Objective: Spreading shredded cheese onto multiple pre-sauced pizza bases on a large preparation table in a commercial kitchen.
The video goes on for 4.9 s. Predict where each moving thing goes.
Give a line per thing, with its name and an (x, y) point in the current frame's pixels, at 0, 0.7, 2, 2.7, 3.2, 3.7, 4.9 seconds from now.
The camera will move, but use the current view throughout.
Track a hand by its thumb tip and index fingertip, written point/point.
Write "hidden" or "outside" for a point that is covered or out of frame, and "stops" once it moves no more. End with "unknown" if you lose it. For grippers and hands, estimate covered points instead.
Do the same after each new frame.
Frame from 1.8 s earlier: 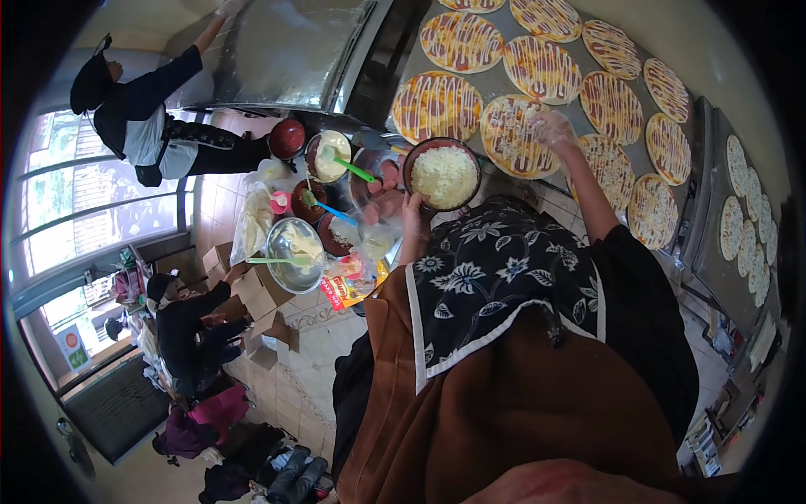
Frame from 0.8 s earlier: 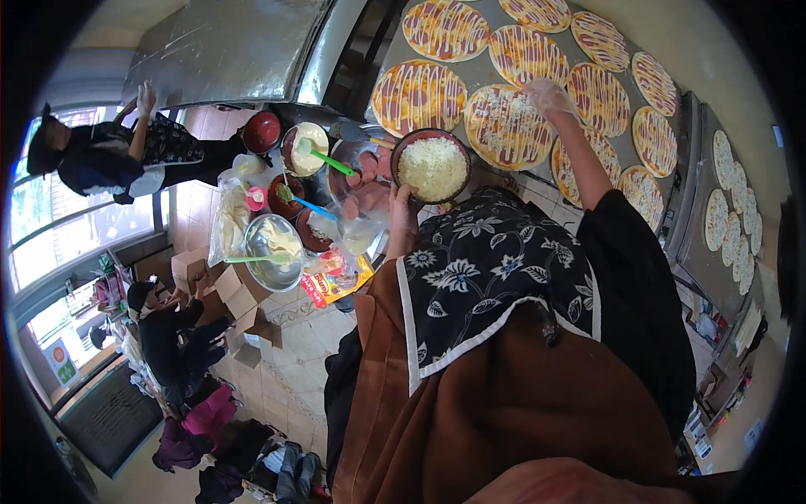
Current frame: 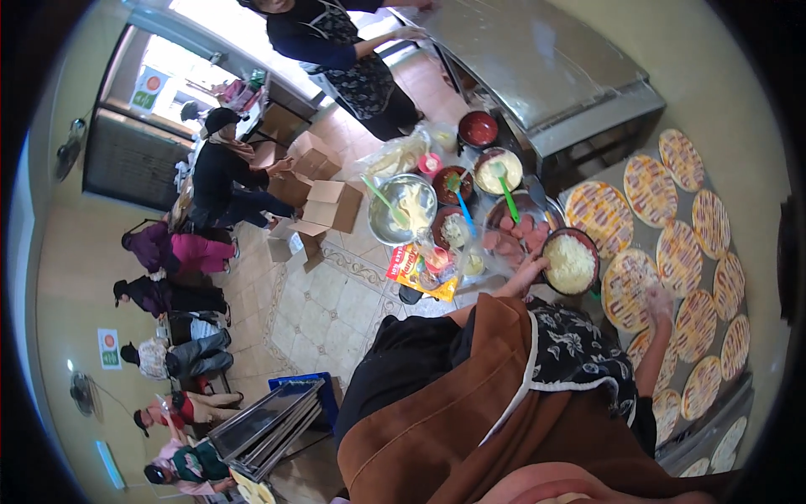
brown bowl of shredded cheese: (569, 261) (593, 313) (568, 350) (598, 335) (594, 332) (614, 337) (585, 317)
left hand: (545, 264)/(549, 248) (575, 315)/(576, 294) (553, 364)/(552, 349) (581, 344)/(582, 330) (577, 343)/(578, 330) (598, 345)/(599, 331) (569, 326)/(570, 312)
right hand: (649, 283)/(652, 285) (588, 331)/(591, 319) (641, 301)/(637, 294) (619, 331)/(618, 328) (641, 316)/(638, 311) (611, 355)/(613, 346) (641, 258)/(640, 251)

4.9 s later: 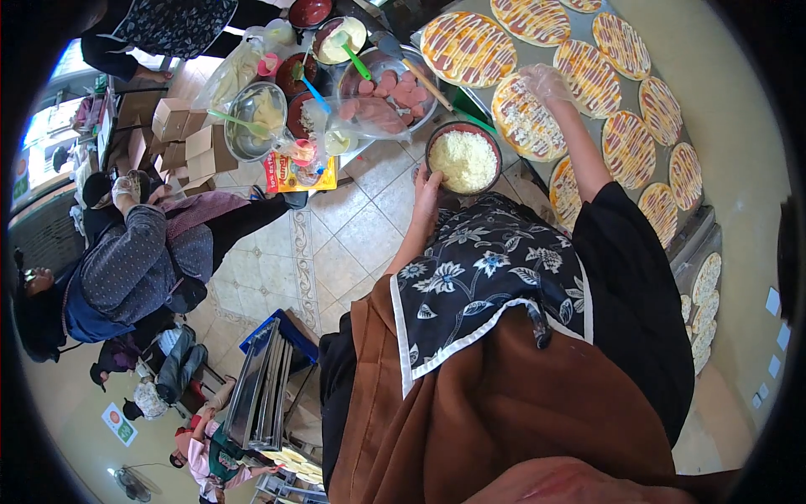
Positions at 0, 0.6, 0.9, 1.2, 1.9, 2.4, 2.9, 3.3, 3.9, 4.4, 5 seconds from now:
brown bowl of shredded cheese: (462, 159) (438, 108) (420, 93) (402, 93) (390, 95) (404, 71) (393, 80) (380, 92) (364, 113) (373, 110) (370, 125)
left hand: (442, 174)/(441, 157) (412, 115)/(412, 96) (393, 102)/(395, 82) (375, 107)/(375, 85) (367, 110)/(364, 89) (380, 85)/(382, 70) (369, 94)/(373, 81) (358, 110)/(359, 91) (345, 130)/(343, 114) (355, 119)/(355, 101) (353, 136)/(354, 114)
right hand: (527, 80)/(524, 73) (426, 108)/(424, 89) (445, 49)/(447, 49) (482, 17)/(481, 14) (436, 12)/(436, 10) (391, 81)/(389, 64) (438, 35)/(438, 34) (459, 6)/(459, 4) (418, 34)/(421, 35) (360, 106)/(356, 94) (358, 130)/(358, 124)

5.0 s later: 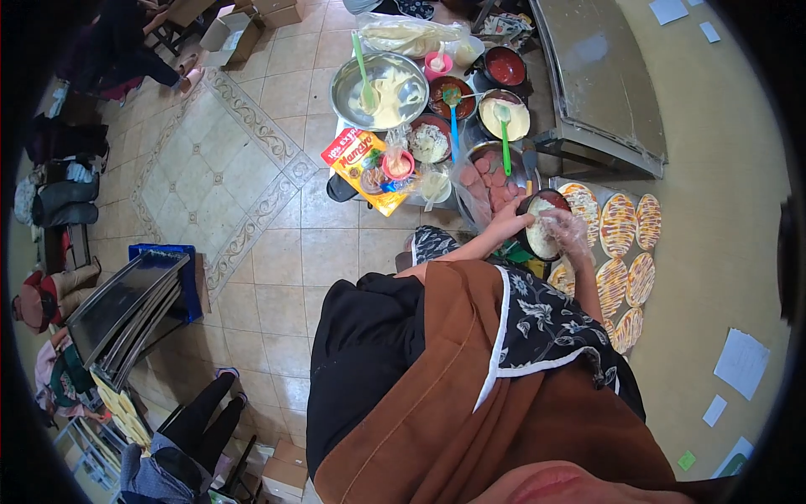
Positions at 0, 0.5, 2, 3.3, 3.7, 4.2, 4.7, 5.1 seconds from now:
brown bowl of shredded cheese: (545, 224) (538, 204) (545, 223) (548, 228) (547, 225) (554, 230) (561, 230) (553, 229)
left hand: (532, 220)/(533, 201) (519, 204)/(521, 185) (529, 221)/(531, 208) (534, 226)/(531, 210) (534, 224)/(532, 205) (541, 227)/(540, 212) (546, 227)/(546, 214) (541, 225)/(540, 210)
right hand: (547, 224)/(544, 218) (596, 207)/(593, 198) (588, 214)/(587, 204) (616, 199)/(614, 194) (613, 221)/(608, 217) (602, 227)/(600, 217) (585, 234)/(584, 231) (605, 229)/(603, 222)

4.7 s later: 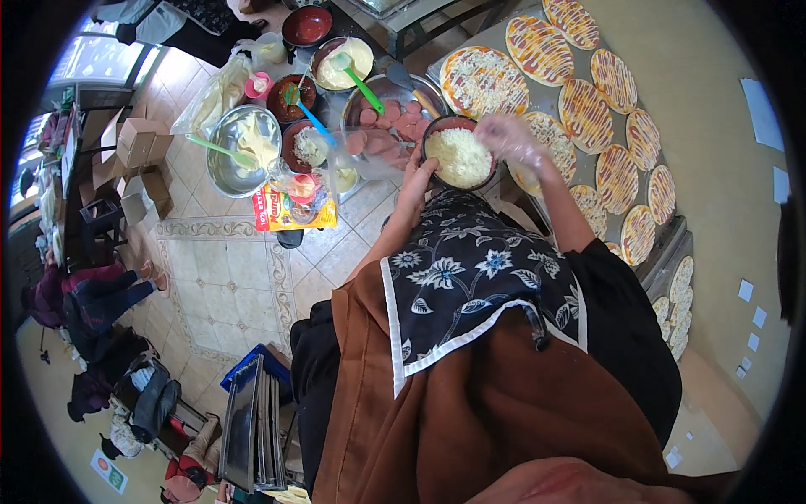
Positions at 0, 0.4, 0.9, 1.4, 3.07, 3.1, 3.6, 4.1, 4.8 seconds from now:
brown bowl of shredded cheese: (458, 152) (448, 160) (464, 155) (449, 160) (645, 235) (645, 237) (638, 245) (647, 234) (653, 229)
left hand: (436, 166)/(433, 148) (428, 171)/(423, 150) (444, 165)/(439, 145) (427, 174)/(424, 152) (647, 228)/(637, 219) (645, 231)/(637, 220) (638, 241)/(630, 228) (647, 231)/(639, 218) (656, 220)/(648, 209)
right hand: (485, 139)/(482, 135) (523, 99)/(516, 92) (475, 162)/(472, 155) (507, 76)/(502, 73) (669, 236)/(666, 232) (670, 236)/(667, 233) (666, 211)/(664, 209) (668, 227)/(667, 221) (650, 238)/(650, 231)

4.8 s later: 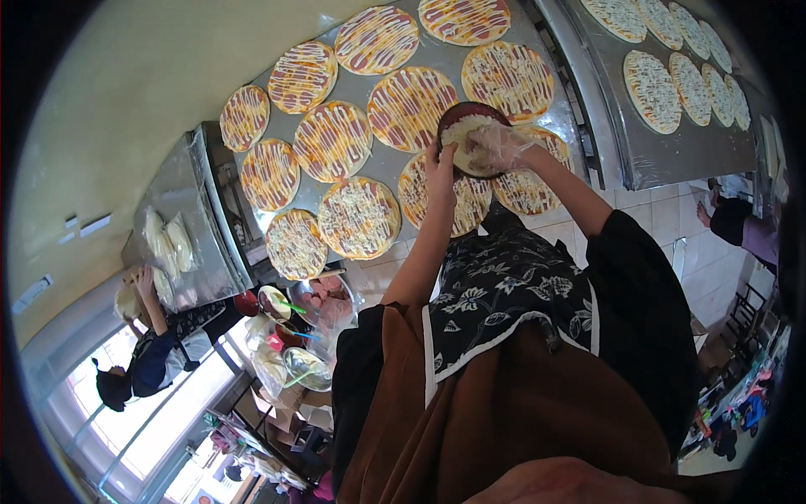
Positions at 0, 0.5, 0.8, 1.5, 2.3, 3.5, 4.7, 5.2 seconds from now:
brown bowl of shredded cheese: (474, 140) (455, 151) (447, 161) (467, 136) (465, 130) (476, 140) (474, 142) (478, 147)
left hand: (451, 146)/(443, 136) (431, 162)/(425, 147) (426, 174)/(423, 162) (446, 148)/(441, 139) (441, 141)/(434, 132) (457, 150)/(445, 141) (457, 156)/(450, 145) (459, 163)/(456, 157)
right hand: (475, 167)/(475, 147) (510, 55)/(503, 52) (482, 55)/(481, 55) (518, 91)/(509, 81) (512, 89)/(511, 90) (530, 87)/(522, 76) (538, 89)/(538, 85) (534, 100)/(529, 94)

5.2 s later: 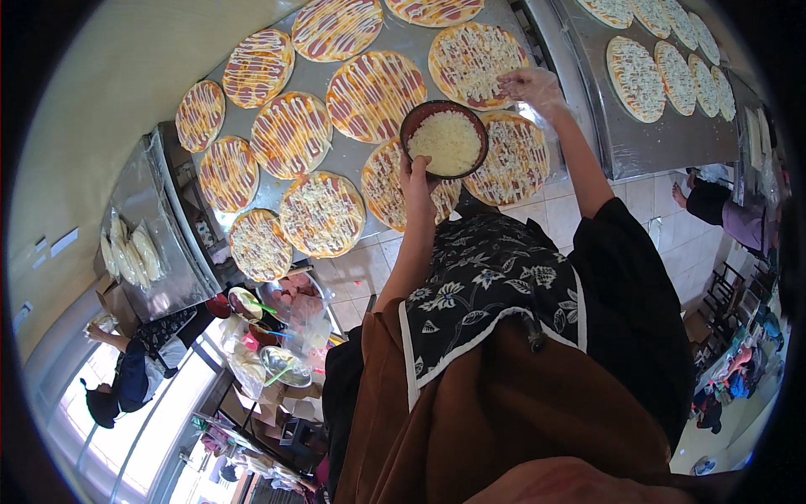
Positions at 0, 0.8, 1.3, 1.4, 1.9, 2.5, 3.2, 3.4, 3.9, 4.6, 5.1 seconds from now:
brown bowl of shredded cheese: (443, 140) (490, 145) (461, 157) (455, 158) (464, 174) (429, 189) (320, 199) (318, 189) (296, 188) (297, 196) (303, 178)
left hand: (423, 159)/(419, 151) (472, 159)/(459, 142) (443, 174)/(432, 158) (436, 177)/(426, 161) (443, 193)/(431, 176) (412, 212)/(401, 195) (305, 211)/(300, 195) (299, 203)/(300, 188) (280, 209)/(277, 192) (283, 215)/(280, 199) (288, 194)/(284, 179)
right hand: (506, 86)/(501, 80) (510, 151)/(505, 140) (543, 156)/(541, 153) (545, 153)/(542, 150) (541, 164)/(542, 162) (510, 150)/(501, 144) (328, 200)/(320, 180) (317, 190)/(316, 175) (343, 73)/(341, 68) (316, 115)/(311, 113) (307, 186)/(305, 170)

